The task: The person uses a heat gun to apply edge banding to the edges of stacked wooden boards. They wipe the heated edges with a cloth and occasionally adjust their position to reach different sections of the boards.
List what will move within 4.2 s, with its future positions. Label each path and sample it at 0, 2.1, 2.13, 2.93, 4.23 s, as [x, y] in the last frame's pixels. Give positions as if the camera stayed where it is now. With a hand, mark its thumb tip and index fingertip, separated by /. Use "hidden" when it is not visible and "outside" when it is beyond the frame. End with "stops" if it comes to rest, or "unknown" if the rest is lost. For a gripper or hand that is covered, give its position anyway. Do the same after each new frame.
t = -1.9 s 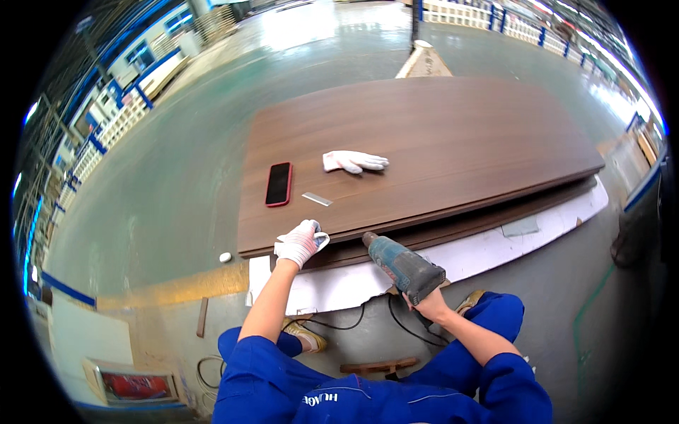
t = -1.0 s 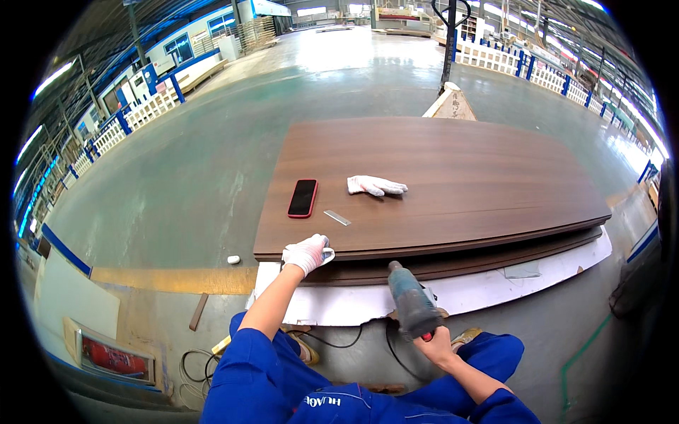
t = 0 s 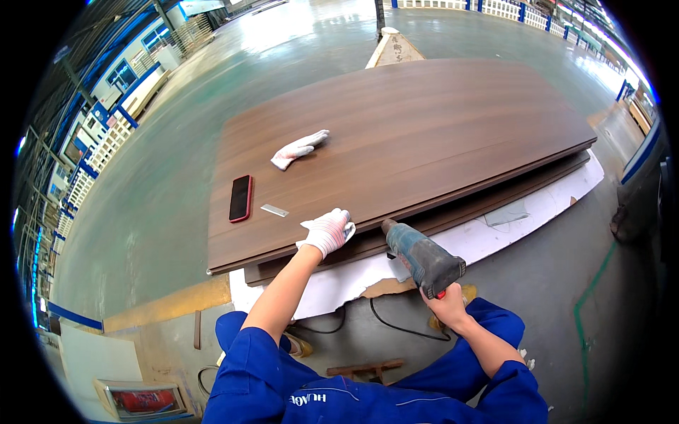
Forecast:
blue Bosch heat gun: [423, 258] [464, 257] [456, 259] [315, 283] [243, 284]
white wiping cloth: [348, 230] [390, 220] [380, 221] [239, 262] [237, 287]
left hand: [348, 227]/[342, 223] [393, 212]/[386, 206] [381, 215]/[375, 210] [238, 261]/[232, 256] [226, 289]/[225, 284]
right hand: [422, 293]/[424, 283] [450, 286]/[453, 281] [441, 292]/[445, 286] [323, 319]/[324, 312] [254, 313]/[258, 314]

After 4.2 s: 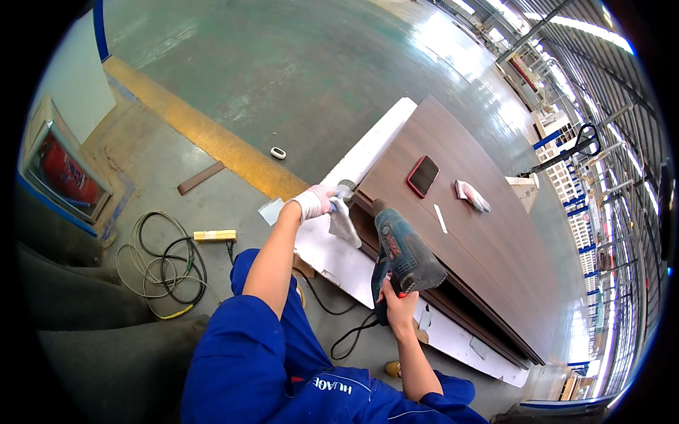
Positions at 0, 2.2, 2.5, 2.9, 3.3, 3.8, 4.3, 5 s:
blue Bosch heat gun: [404, 251] [417, 251] [421, 256] [400, 241] [398, 233] [431, 254] [430, 267] [425, 276]
white wiping cloth: [343, 220] [350, 227] [346, 220] [315, 204] [319, 210] [363, 241] [351, 224] [340, 222]
left hand: [329, 209]/[333, 205] [355, 200]/[351, 204] [335, 187]/[339, 194] [316, 174]/[319, 174] [329, 179]/[323, 181] [376, 211]/[378, 221] [354, 196]/[360, 198] [355, 196]/[355, 199]
right hand: [384, 279]/[385, 282] [398, 283]/[403, 278] [400, 288]/[403, 287] [384, 275]/[385, 278] [383, 266]/[385, 266] [409, 285]/[412, 281] [409, 297]/[413, 292] [406, 304]/[407, 303]

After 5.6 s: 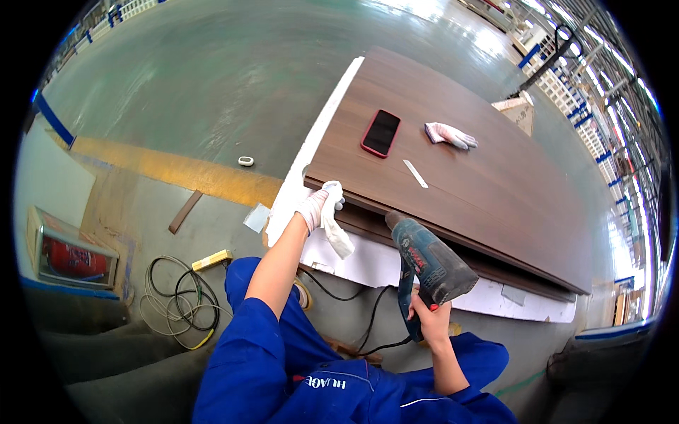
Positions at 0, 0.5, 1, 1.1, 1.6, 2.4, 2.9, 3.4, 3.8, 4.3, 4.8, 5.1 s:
blue Bosch heat gun: [429, 261] [465, 276] [486, 295] [490, 297] [508, 296] [534, 301] [529, 298] [505, 284] [467, 261] [461, 254] [506, 279] [523, 293]
white wiping cloth: [333, 219] [352, 230] [408, 250] [416, 253] [442, 263] [483, 274] [475, 272] [408, 249] [345, 212] [335, 222] [375, 241] [429, 260]
left hand: [335, 183]/[337, 191] [361, 192]/[362, 209] [421, 220]/[420, 226] [428, 219]/[427, 229] [456, 231]/[454, 240] [499, 250]/[494, 254] [486, 246]/[485, 249] [414, 219]/[417, 220] [346, 187]/[355, 190] [347, 188]/[348, 194] [387, 204]/[389, 219] [443, 225]/[443, 237]
right hand: [414, 295]/[416, 291] [446, 305]/[449, 302] [468, 319]/[469, 318] [471, 319]/[471, 321] [492, 318]/[492, 318] [520, 318]/[519, 317] [515, 317]/[515, 316] [488, 311]/[487, 309] [454, 297]/[454, 295] [449, 292]/[449, 290] [492, 305]/[492, 305] [509, 315]/[508, 314]

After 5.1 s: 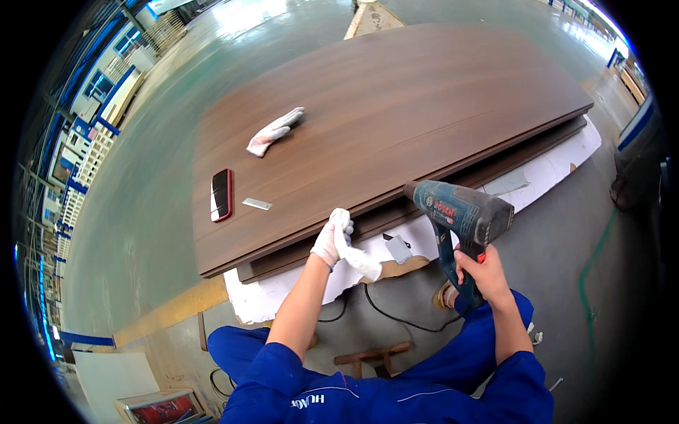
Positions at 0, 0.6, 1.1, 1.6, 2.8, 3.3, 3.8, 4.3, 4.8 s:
blue Bosch heat gun: [459, 212] [517, 200] [510, 195] [377, 274] [348, 282] [393, 267] [457, 234] [506, 208] [504, 207]
white wiping cloth: [350, 249] [443, 205] [413, 211] [270, 267] [245, 259] [289, 240] [360, 208] [426, 177] [432, 174]
left hand: [336, 210]/[347, 219] [437, 168]/[436, 171] [398, 177]/[404, 181] [252, 247]/[260, 244] [242, 256]/[242, 250] [287, 236]/[285, 233] [358, 202]/[357, 199] [424, 171]/[424, 165] [434, 168]/[429, 158]
right hand: [457, 254]/[458, 252] [507, 234]/[506, 232] [499, 232]/[498, 231] [376, 311]/[378, 307] [346, 321]/[348, 317] [384, 305]/[387, 303] [445, 271]/[447, 275] [496, 238]/[498, 244] [492, 237]/[494, 243]

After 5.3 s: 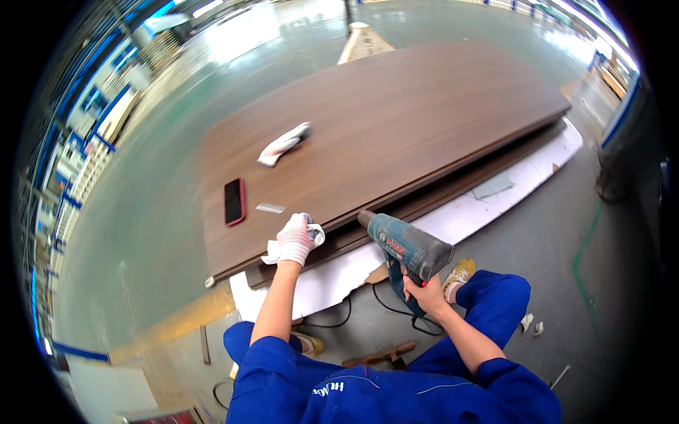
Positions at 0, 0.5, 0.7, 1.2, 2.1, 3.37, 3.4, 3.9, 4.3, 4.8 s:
blue Bosch heat gun: [406, 246] [315, 277] [327, 276] [424, 239] [496, 196] [579, 180] [580, 170] [577, 130] [598, 134] [588, 144]
white wiping cloth: [314, 234] [228, 278] [232, 276] [305, 242] [446, 172] [331, 240] [330, 240] [362, 224] [404, 207] [411, 200]
left hand: [312, 228]/[307, 222] [225, 275]/[221, 271] [230, 273]/[227, 269] [302, 238]/[299, 233] [443, 167]/[440, 160] [319, 230]/[323, 208] [316, 232]/[320, 210] [349, 218]/[355, 196] [391, 200]/[392, 182] [396, 192]/[401, 175]
right hand: [405, 278]/[405, 277] [322, 307]/[324, 306] [332, 309]/[334, 298] [425, 271]/[428, 254] [490, 222]/[492, 227] [559, 200]/[558, 190] [559, 192]/[558, 183] [567, 152]/[564, 145] [589, 155]/[587, 147] [577, 164]/[576, 154]

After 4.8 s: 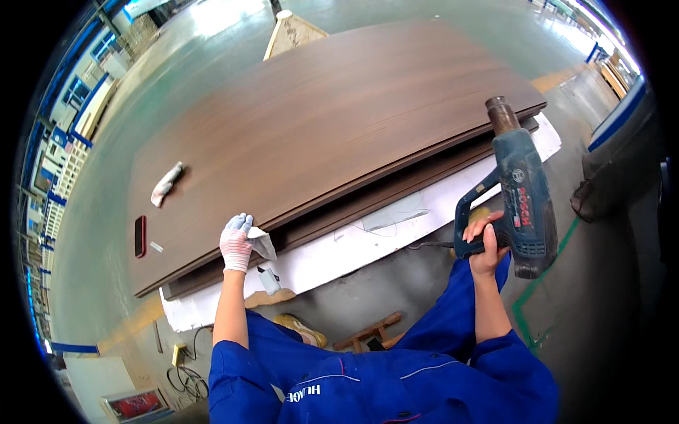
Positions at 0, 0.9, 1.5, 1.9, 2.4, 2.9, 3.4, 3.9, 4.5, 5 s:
blue Bosch heat gun: [521, 196] [483, 183] [372, 242] [396, 232] [420, 223] [443, 208] [462, 201] [478, 196] [513, 173] [516, 173]
white wiping cloth: [262, 243] [262, 245] [272, 241] [306, 226] [343, 207] [372, 195] [405, 177] [427, 168] [461, 153] [465, 151]
left hand: [247, 234]/[250, 218] [245, 235]/[247, 221] [259, 234]/[261, 219] [295, 220]/[299, 204] [332, 202]/[337, 186] [362, 183]/[366, 170] [397, 165]/[398, 157] [421, 157]/[423, 149] [456, 142]/[458, 134] [457, 136]/[458, 131]
right hand: [486, 229]/[490, 212] [472, 216]/[472, 212] [387, 277]/[379, 256] [405, 261]/[394, 244] [423, 257]/[417, 235] [443, 237]/[444, 216] [457, 233]/[464, 213] [468, 224]/[473, 217] [500, 191]/[501, 190] [497, 193]/[497, 190]

